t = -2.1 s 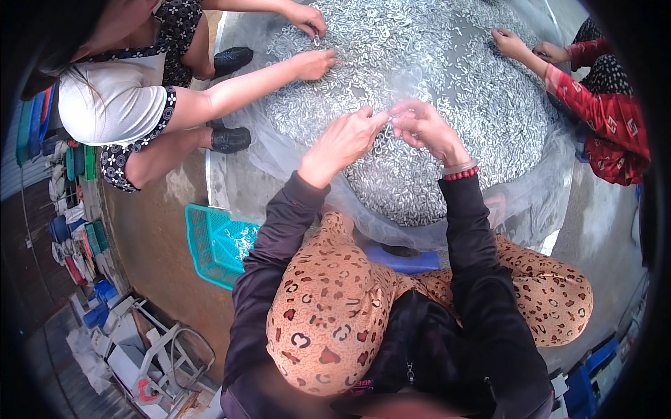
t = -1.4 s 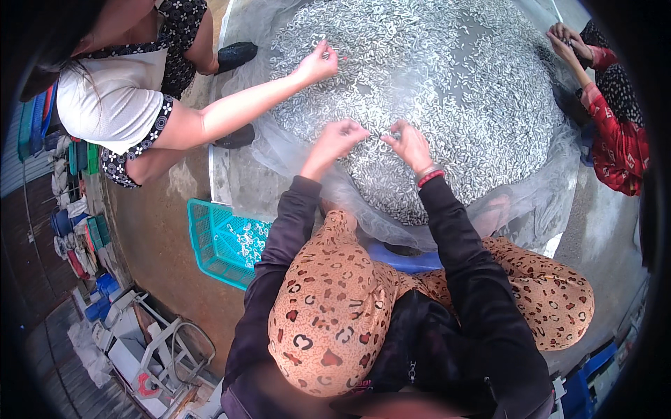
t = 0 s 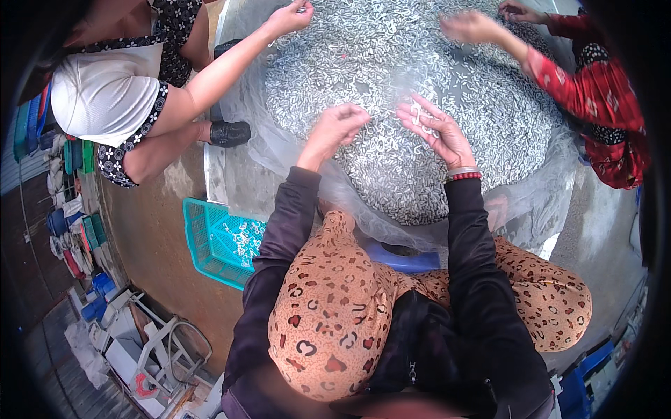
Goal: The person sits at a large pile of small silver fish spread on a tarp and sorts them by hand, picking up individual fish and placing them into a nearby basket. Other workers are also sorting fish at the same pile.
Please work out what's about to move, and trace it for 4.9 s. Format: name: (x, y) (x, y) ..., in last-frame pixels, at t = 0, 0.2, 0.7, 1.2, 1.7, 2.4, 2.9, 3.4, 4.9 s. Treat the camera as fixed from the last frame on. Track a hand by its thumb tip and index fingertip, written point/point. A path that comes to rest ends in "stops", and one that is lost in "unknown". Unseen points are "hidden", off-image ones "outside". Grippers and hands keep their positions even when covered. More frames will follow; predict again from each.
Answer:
bunch of small silver fish: (421, 115) (421, 117) (383, 123) (342, 132) (329, 147) hidden hidden hidden hidden
bunch of small silver fish: hidden hidden hidden hidden hidden (409, 139) (412, 135) (419, 142) (434, 117)
left hand: (364, 117)/(366, 121) (371, 136)/(368, 127) (365, 131)/(363, 125) (339, 118)/(350, 116) (317, 125)/(334, 120) (230, 218)/(218, 213) (334, 179)/(331, 165) (386, 148)/(386, 144) (371, 109)/(363, 102)
right hand: (423, 116)/(412, 97) (427, 117)/(416, 100) (388, 128)/(391, 127) (394, 106)/(396, 115) (371, 115)/(365, 91) (409, 129)/(406, 127) (420, 131)/(416, 121) (426, 134)/(422, 133) (439, 124)/(429, 123)

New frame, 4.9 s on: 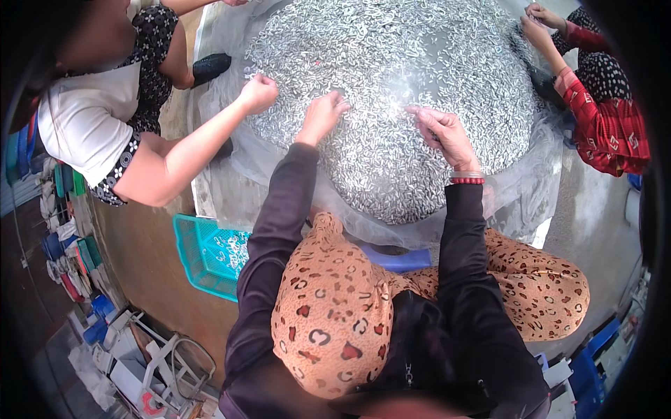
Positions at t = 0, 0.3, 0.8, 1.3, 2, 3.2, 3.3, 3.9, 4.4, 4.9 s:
bunch of small silver fish: (409, 111) (405, 116) (430, 124) (421, 111) (408, 93) (419, 111) (415, 105) (421, 103) (340, 129) hidden
left hand: (348, 109)/(340, 103) (347, 111)/(339, 101) (346, 117)/(346, 109) (373, 105)/(368, 103) (330, 93)/(325, 92) (350, 101)/(339, 97) (346, 104)/(338, 100) (346, 102)/(339, 97) (333, 107)/(354, 104) (204, 252)/(206, 250)
right hand: (415, 118)/(405, 118) (405, 119)/(403, 115) (426, 109)/(421, 105) (395, 136)/(405, 136) (417, 95)/(408, 100) (419, 97)/(418, 102) (418, 95)/(418, 95) (428, 79)/(407, 71) (341, 104)/(331, 73) (411, 82)/(422, 66)

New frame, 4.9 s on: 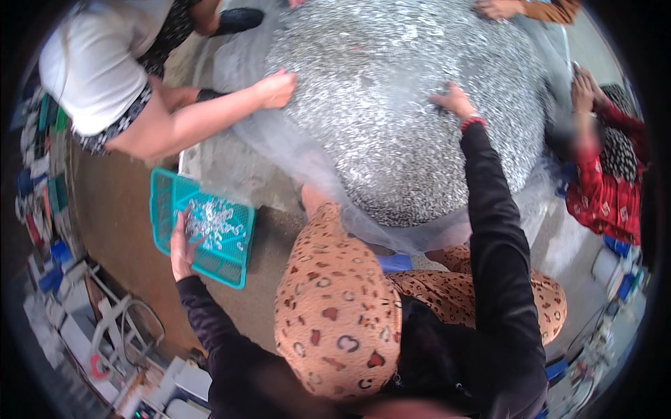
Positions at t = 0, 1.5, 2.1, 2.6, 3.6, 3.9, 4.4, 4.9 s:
bunch of small silver fish: hidden hidden (397, 134) (388, 116) (418, 125) (409, 126) (397, 128) (388, 122)
left hand: (183, 218)/(185, 215) (361, 110)/(376, 93) (378, 110)/(380, 107) (374, 116)/(376, 109) (331, 109)/(339, 104) (337, 118)/(334, 110) (348, 116)/(342, 111) (342, 113)/(353, 109)
right hand: (433, 97)/(447, 85) (406, 115)/(397, 117) (405, 119)/(396, 107) (397, 113)/(392, 112) (426, 111)/(411, 107) (433, 106)/(403, 103) (414, 111)/(390, 103) (395, 115)/(385, 107)

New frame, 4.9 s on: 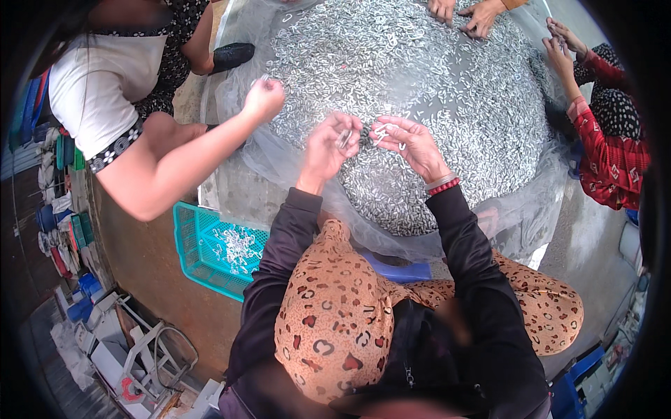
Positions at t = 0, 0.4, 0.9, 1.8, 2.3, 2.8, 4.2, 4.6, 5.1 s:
bunch of small silver fish: (386, 134) (383, 138) (381, 137) (372, 132) (423, 132) (443, 148) (421, 146) (422, 142) (434, 139)
left hand: (338, 132)/(348, 127) (377, 140)/(372, 137) (374, 140)/(367, 138) (370, 141)/(366, 137) (314, 126)/(320, 131) (337, 121)/(333, 125) (399, 156)/(399, 148) (393, 149)/(383, 145) (373, 123)/(368, 122)
right hand: (391, 126)/(380, 120) (391, 127)/(384, 129) (387, 128)/(395, 137) (379, 129)/(387, 138) (421, 117)/(411, 113) (447, 141)/(437, 131) (421, 141)/(420, 134) (419, 142)/(419, 143) (434, 132)/(430, 129)

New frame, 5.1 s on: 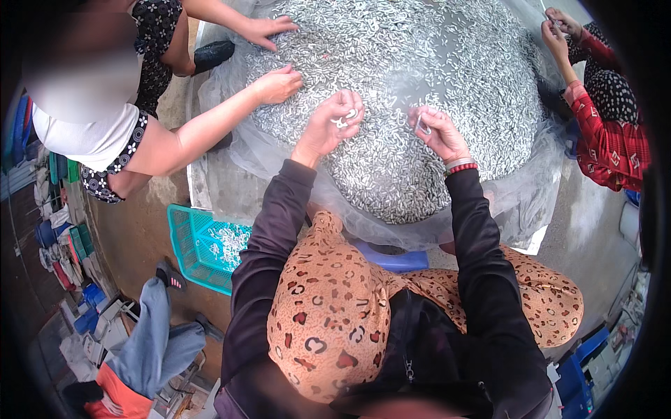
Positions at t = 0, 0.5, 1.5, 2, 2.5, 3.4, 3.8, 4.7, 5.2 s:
bunch of small silver fish: (423, 124) (418, 123) (409, 121) (423, 125) (392, 106) hidden hidden hidden hidden
left hand: (356, 111)/(350, 110) (395, 126)/(390, 120) (342, 148)/(342, 143) (340, 143)/(338, 136) (349, 124)/(348, 125) (189, 248)/(184, 246) (327, 125)/(330, 112) (362, 144)/(378, 135) (351, 130)/(365, 122)
right hand: (422, 116)/(417, 113) (396, 137)/(401, 136) (413, 120)/(413, 120) (424, 105)/(421, 116) (394, 68)/(376, 81) (406, 105)/(403, 90) (374, 141)/(370, 135) (390, 151)/(388, 146) (402, 132)/(389, 123)

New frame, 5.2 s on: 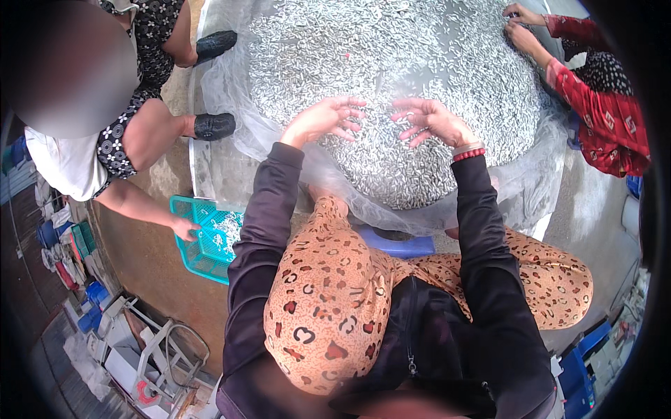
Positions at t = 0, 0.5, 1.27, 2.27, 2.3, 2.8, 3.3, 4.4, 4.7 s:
left hand: (357, 113)/(371, 106) (351, 136)/(358, 124) (372, 116)/(364, 114) (371, 100)/(365, 103) (371, 99)/(364, 102) (360, 87)/(381, 92) outside (347, 84)/(350, 88) (355, 111)/(348, 113)
right hand: (408, 116)/(395, 107) (409, 107)/(399, 108) (396, 136)/(396, 130) (409, 106)/(419, 119) (411, 106)/(421, 119) (422, 101)/(419, 95) (453, 64)/(465, 49) (386, 120)/(373, 110) (410, 112)/(398, 100)

